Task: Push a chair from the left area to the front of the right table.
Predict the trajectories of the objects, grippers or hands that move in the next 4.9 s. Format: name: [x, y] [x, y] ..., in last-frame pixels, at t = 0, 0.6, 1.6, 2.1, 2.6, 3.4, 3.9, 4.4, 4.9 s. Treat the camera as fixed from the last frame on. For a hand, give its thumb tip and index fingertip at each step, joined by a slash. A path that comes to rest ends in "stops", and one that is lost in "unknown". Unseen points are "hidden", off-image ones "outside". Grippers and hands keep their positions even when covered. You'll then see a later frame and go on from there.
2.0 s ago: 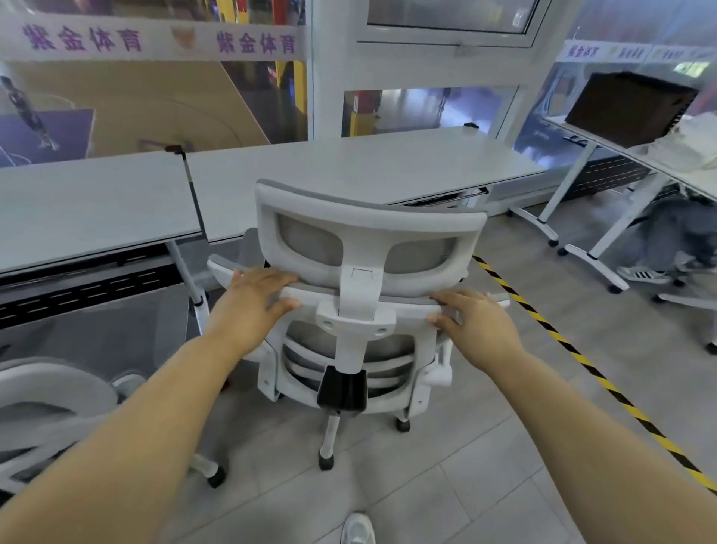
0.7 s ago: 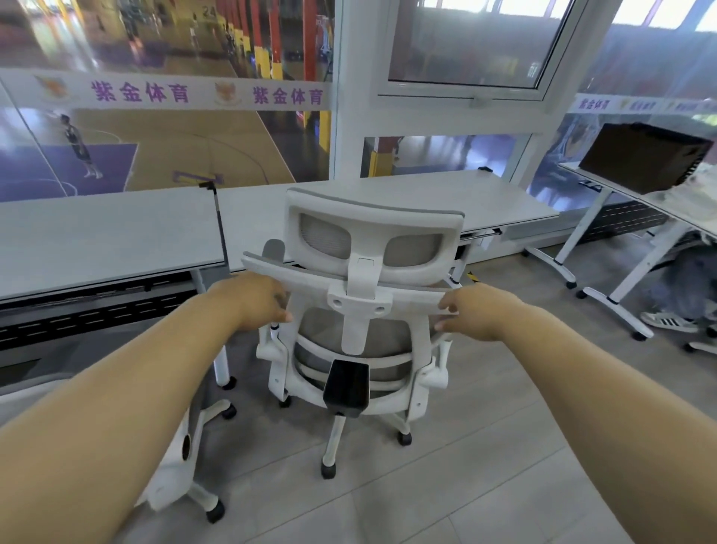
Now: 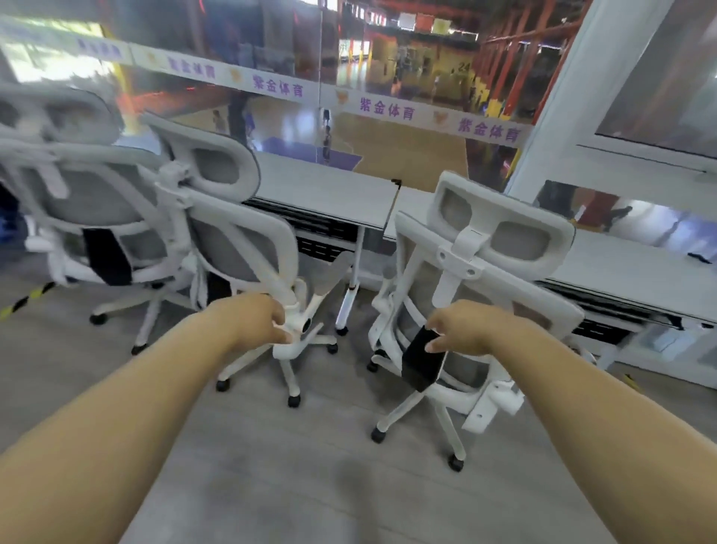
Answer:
left hand: [294, 336]/[284, 329] outside unknown
right hand: [424, 345]/[430, 333] outside unknown

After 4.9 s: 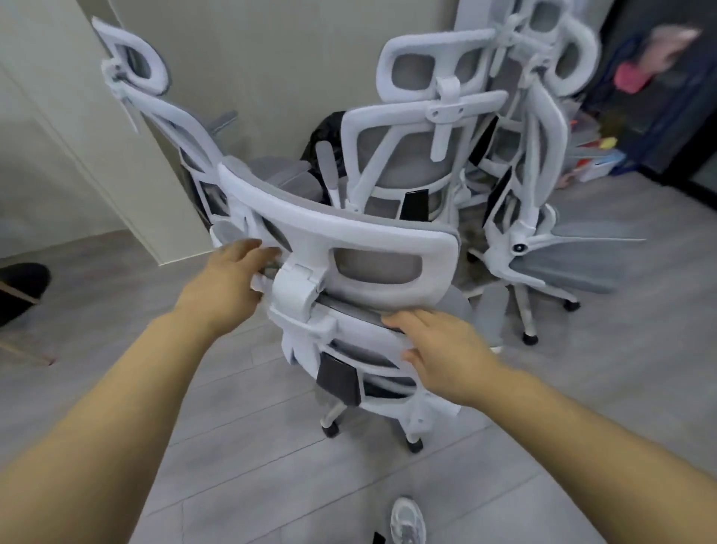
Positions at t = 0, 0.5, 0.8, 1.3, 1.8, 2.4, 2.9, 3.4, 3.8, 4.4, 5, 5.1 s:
white mesh office chair: [342, 320] [392, 330] [392, 337] [402, 390] outside outside hidden hidden hidden hidden hidden hidden
left hand: [261, 295]/[274, 247] [335, 345]/[321, 308] [363, 363]/[341, 332] [417, 517]/[370, 470] outside unknown
right hand: [403, 354]/[385, 316] [480, 349]/[490, 321] [511, 362]/[511, 333] [571, 449]/[554, 401] outside outside unknown

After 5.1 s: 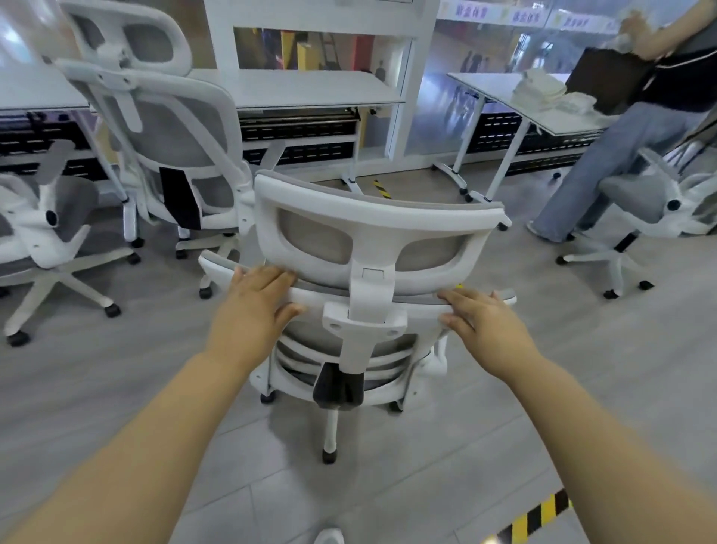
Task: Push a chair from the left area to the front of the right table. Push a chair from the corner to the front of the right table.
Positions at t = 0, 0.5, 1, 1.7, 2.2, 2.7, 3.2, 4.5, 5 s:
white mesh office chair: [358, 325] [377, 205] [389, 140] [376, 96] [378, 82] [382, 76] [394, 71] hidden hidden
left hand: [306, 303]/[294, 286] [336, 197]/[329, 182] [354, 139]/[347, 129] [353, 91]/[346, 84] [353, 79]/[346, 71] [356, 79]/[348, 67] [334, 97]/[323, 100] outside unknown
right hand: [444, 309]/[437, 290] [436, 199]/[432, 189] [432, 135]/[427, 130] [411, 95]/[408, 91] [406, 81]/[403, 80] [404, 77]/[403, 78] [383, 82]/[374, 79] outside unknown

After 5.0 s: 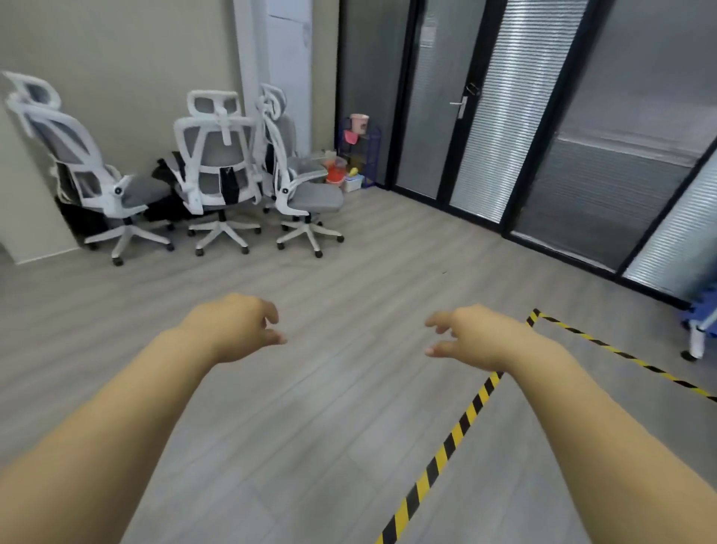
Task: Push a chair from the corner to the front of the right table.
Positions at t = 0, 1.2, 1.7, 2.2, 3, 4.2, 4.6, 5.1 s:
white mesh office chair: [294, 185] [294, 185] [294, 185] [294, 185] [293, 177] [305, 194] [319, 201] [346, 214]
left hand: [291, 333]/[281, 317] [217, 154]/[212, 153] [212, 127]/[209, 128] [230, 120]/[227, 121] [252, 109]/[252, 109] [272, 123]/[277, 120] [285, 127]/[289, 126] [307, 137]/[313, 136]
right hand: [420, 346]/[421, 317] [272, 160]/[273, 155] [252, 135]/[255, 133] [265, 126]/[267, 124] [267, 115]/[271, 114] [289, 131]/[292, 129] [306, 137]/[308, 134] [332, 143]/[335, 142]

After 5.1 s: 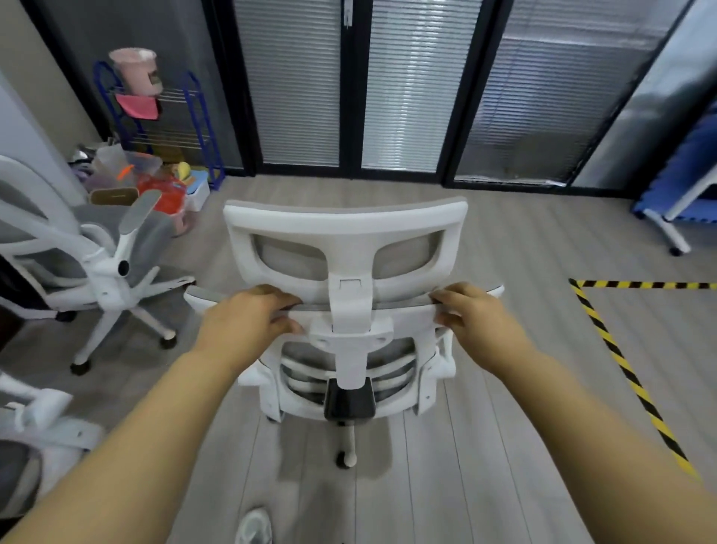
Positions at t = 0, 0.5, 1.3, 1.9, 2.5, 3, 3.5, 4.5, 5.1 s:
white mesh office chair: [351, 334] [455, 334] [657, 338] outside outside outside outside outside outside
left hand: [299, 319]/[305, 296] [468, 294]/[466, 274] outside outside outside outside outside outside outside
right hand: [441, 312]/[431, 293] [611, 332]/[603, 315] outside outside outside outside outside outside outside

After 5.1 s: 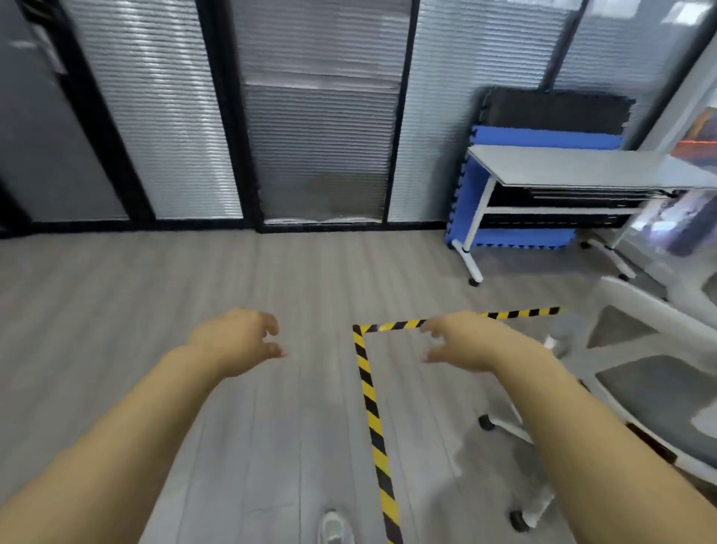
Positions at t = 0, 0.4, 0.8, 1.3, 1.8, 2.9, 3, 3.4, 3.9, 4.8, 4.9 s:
left hand: [289, 346]/[280, 325] [92, 321]/[75, 312] outside outside outside outside outside outside outside outside outside
right hand: [418, 353]/[418, 322] [230, 278]/[228, 258] outside outside outside outside outside outside outside outside outside

